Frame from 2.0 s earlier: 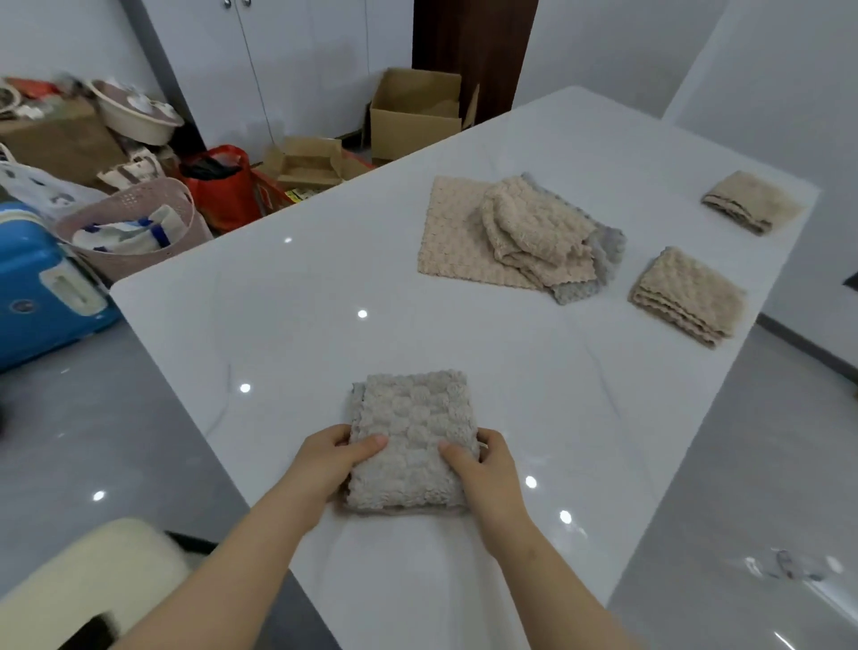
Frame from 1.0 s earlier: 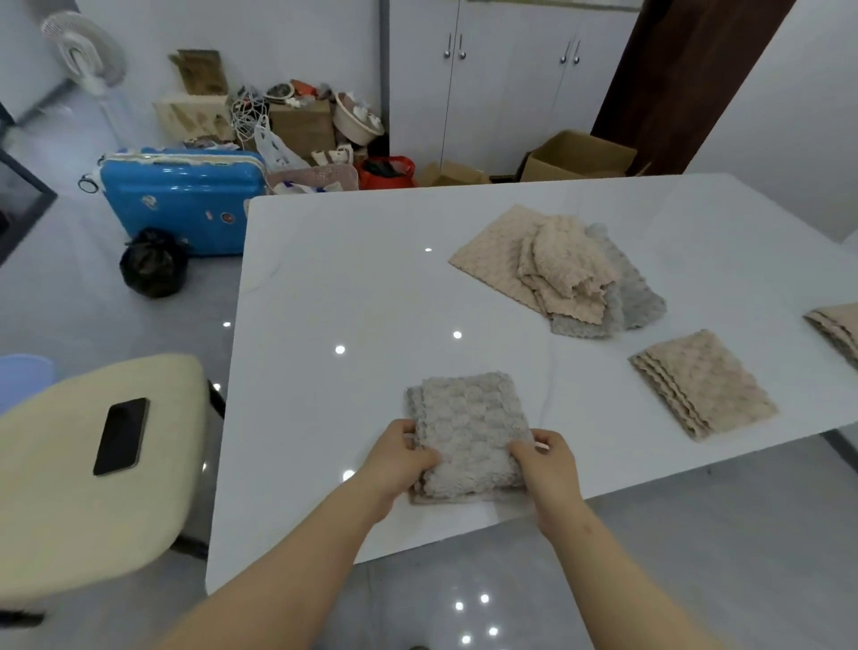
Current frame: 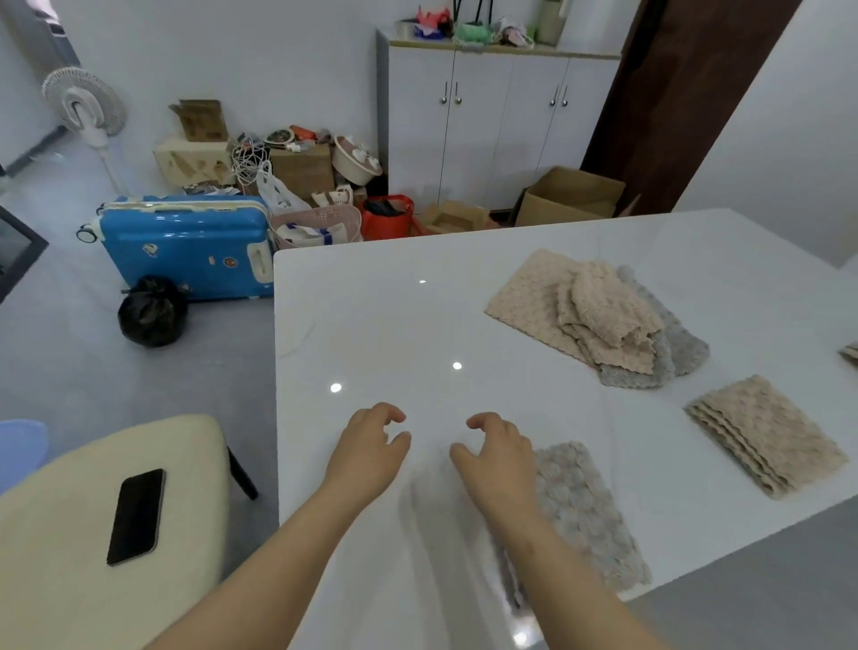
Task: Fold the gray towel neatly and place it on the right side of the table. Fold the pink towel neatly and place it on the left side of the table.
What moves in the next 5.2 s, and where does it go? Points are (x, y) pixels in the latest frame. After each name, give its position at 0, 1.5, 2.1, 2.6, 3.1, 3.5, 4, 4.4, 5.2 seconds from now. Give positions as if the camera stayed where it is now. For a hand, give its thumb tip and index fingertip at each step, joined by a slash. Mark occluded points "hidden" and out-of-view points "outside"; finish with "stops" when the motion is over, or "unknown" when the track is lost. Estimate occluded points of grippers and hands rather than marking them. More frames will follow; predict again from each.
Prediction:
pink textured towel: (532, 302) (532, 302) (532, 302) (532, 302) (533, 296) (527, 289) (500, 287) (453, 329) (439, 358)
crumpled pink towel: (610, 314) (610, 314) (610, 314) (610, 314) (610, 314) (610, 314) (554, 308) (506, 289) (539, 299)
left hand: (404, 426)/(404, 410) (486, 321)/(499, 329) (535, 319)/(535, 315) (460, 320)/(459, 325) (492, 313)/(502, 305) (491, 280)/(485, 286) (491, 238)/(482, 241) (439, 279)/(433, 284) (426, 303)/(419, 304)
right hand: (459, 440)/(468, 414) (494, 370)/(504, 366) (544, 346)/(549, 339) (480, 359)/(472, 355) (484, 359)/(477, 356) (494, 359)/(489, 357) (492, 357)/(484, 354) (492, 348)/(482, 343) (535, 320)/(540, 316)

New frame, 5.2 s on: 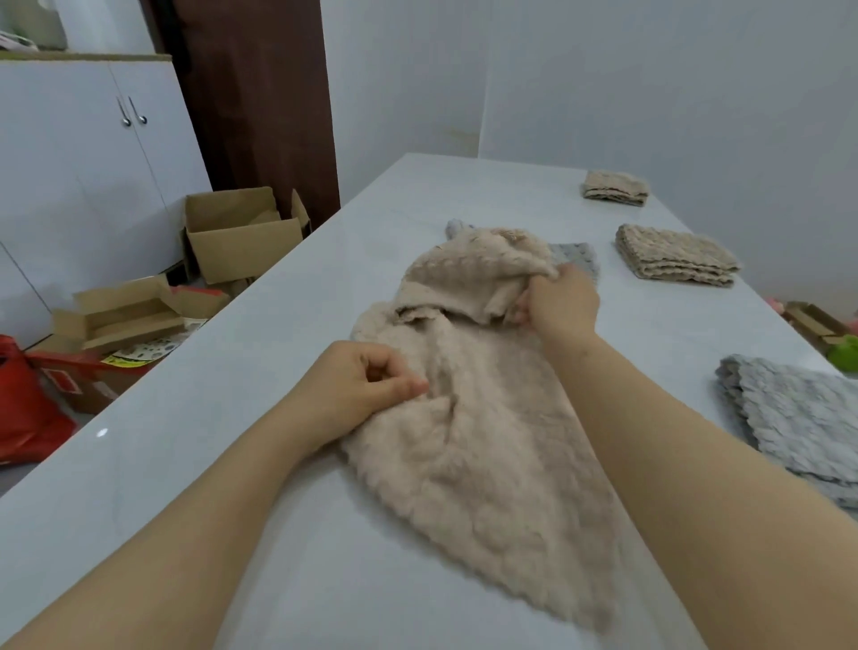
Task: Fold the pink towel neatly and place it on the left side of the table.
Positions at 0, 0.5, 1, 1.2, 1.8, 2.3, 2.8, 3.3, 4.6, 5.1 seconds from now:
pink textured towel: (483, 442) (477, 474) (473, 537) (469, 528) (473, 515) (480, 504) (479, 466) (462, 441) (472, 457) (471, 453)
left hand: (433, 382)/(419, 396) (424, 368)/(399, 399) (412, 408)/(428, 350) (423, 405)/(418, 350) (395, 419)/(417, 407) outside/(452, 531) (416, 507)/(457, 490) (305, 536)/(364, 434) (338, 354)/(334, 377) (347, 364)/(332, 384)
right hand: (543, 285)/(530, 281) (496, 368)/(506, 314) (566, 396)/(554, 377) (558, 407)/(548, 383) (586, 413)/(572, 406) outside/(437, 582) (527, 617)/(477, 553) (618, 505)/(592, 452) (641, 403)/(640, 419) (615, 401)/(620, 417)

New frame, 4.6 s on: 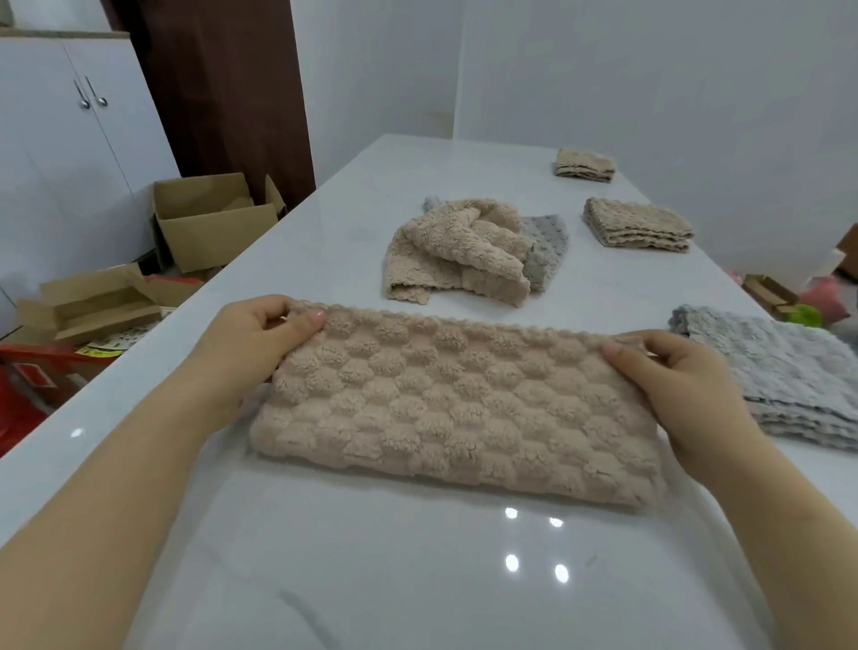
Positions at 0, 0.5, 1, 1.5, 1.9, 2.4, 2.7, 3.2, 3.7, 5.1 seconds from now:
pink textured towel: (453, 405) (453, 405) (449, 396) (451, 405) (442, 388) (439, 388) (437, 385) (434, 380) (444, 384) (447, 381)
left hand: (326, 310)/(323, 332) (334, 324)/(321, 342) (327, 312)/(323, 318) (344, 341)/(339, 331) (314, 306)/(324, 308) (310, 306)/(310, 312) (305, 299)/(310, 299) (285, 304)/(310, 297) (447, 404)/(441, 339) (401, 348)/(392, 304)
right hand: (599, 340)/(598, 353) (579, 347)/(583, 360) (568, 325)/(570, 340) (551, 345)/(553, 337) (557, 321)/(562, 328) (562, 316)/(564, 325) (567, 313)/(561, 313) (558, 319)/(559, 282) (551, 352)/(529, 294) (523, 327)/(525, 257)

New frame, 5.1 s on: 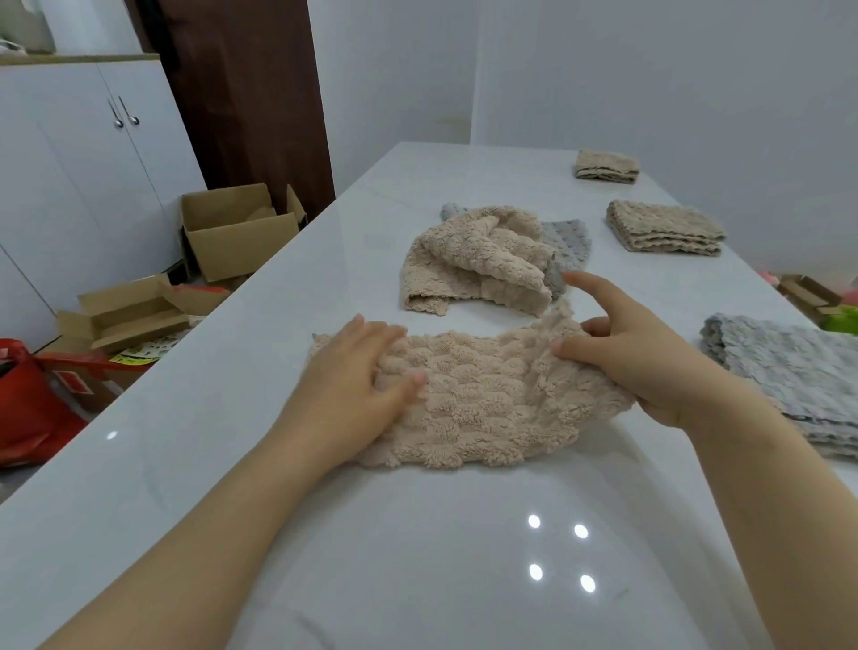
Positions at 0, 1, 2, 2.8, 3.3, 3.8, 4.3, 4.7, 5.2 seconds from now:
pink textured towel: (466, 398) (409, 400) (380, 398) (379, 395) (378, 384) (375, 377) (361, 358) (165, 324) outside
left hand: (420, 365)/(410, 319) (386, 347)/(390, 345) (366, 367)/(357, 324) (339, 369)/(283, 342) (346, 371)/(319, 364) (322, 372)/(351, 356) (338, 376)/(338, 343) (162, 341)/(159, 315) (3, 303)/(5, 282)
right hand: (545, 342)/(547, 269) (425, 290)/(426, 272) (380, 376)/(387, 333) (410, 365)/(450, 360) (410, 372)/(433, 366) (419, 352)/(396, 333) (403, 367)/(392, 351) (228, 338)/(215, 316) (48, 300)/(37, 275)

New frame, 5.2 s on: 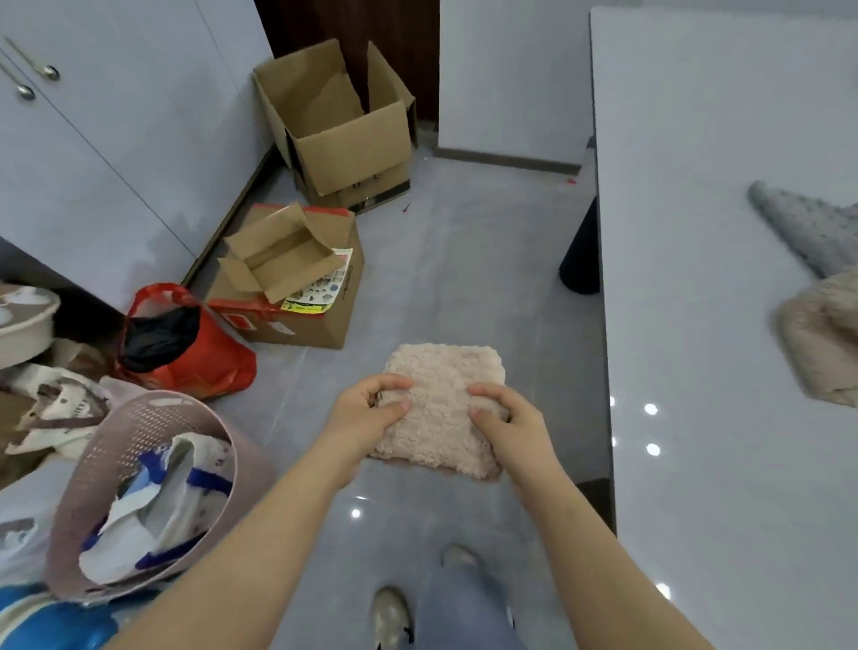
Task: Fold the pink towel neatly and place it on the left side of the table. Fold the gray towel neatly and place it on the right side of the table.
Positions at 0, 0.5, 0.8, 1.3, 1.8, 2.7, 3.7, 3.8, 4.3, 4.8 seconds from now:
pink textured towel: (440, 407) (452, 220) (489, 139) (557, 58) (619, 42) stops
left hand: (409, 399)/(412, 382) (430, 212)/(434, 194) (472, 131)/(477, 113) (545, 51)/(555, 32) (610, 33)/(626, 17) (638, 31)/(655, 32) (465, 428)/(466, 450) (491, 502)/(490, 532) outside outside
right hand: (471, 407)/(465, 388) (477, 214)/(474, 196) (511, 138)/(511, 118) (574, 63)/(581, 40) (627, 47)/(635, 35) (623, 74)/(643, 65) (423, 420)/(429, 435) (433, 487)/(440, 502) outside outside

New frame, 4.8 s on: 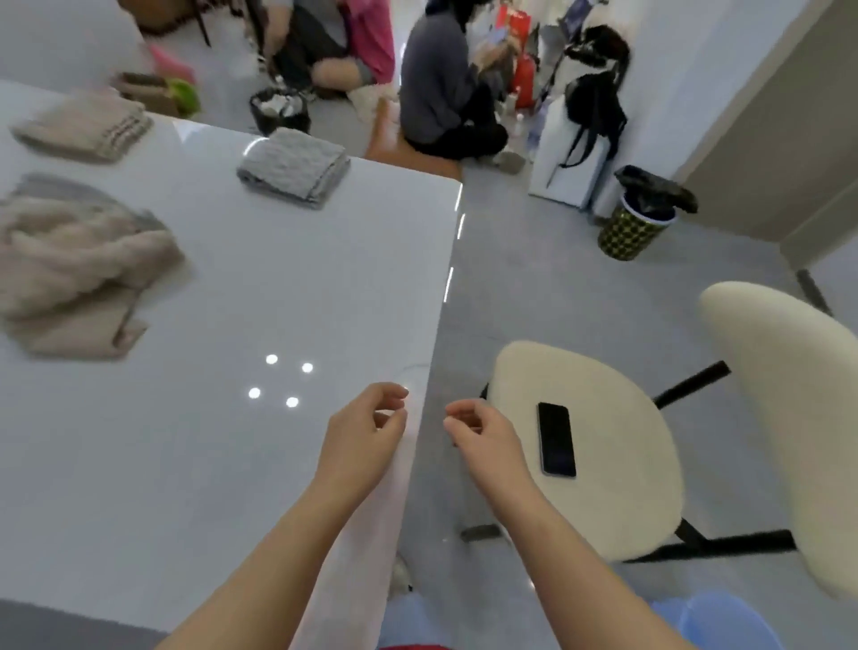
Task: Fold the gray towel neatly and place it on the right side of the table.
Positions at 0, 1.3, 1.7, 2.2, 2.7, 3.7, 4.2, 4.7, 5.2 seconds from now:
folded gray towel: (294, 166) (294, 166) (294, 166) (272, 182) (276, 196) (269, 210) (275, 211) (293, 200) (294, 177)
left hand: (401, 405)/(413, 394) (263, 308)/(265, 297) (270, 311)/(271, 299) (228, 310)/(234, 300) (234, 304)/(239, 293) (257, 209)/(232, 203) (265, 207)/(243, 191) (284, 201)/(269, 187) (281, 195)/(253, 182)
right hand: (445, 415)/(439, 409) (284, 278)/(278, 278) (292, 205)/(272, 189) (266, 202)/(285, 210) (253, 173)/(236, 170) (285, 175)/(276, 168) (281, 183)/(275, 186) (292, 148)/(276, 140) (293, 158)/(277, 156)

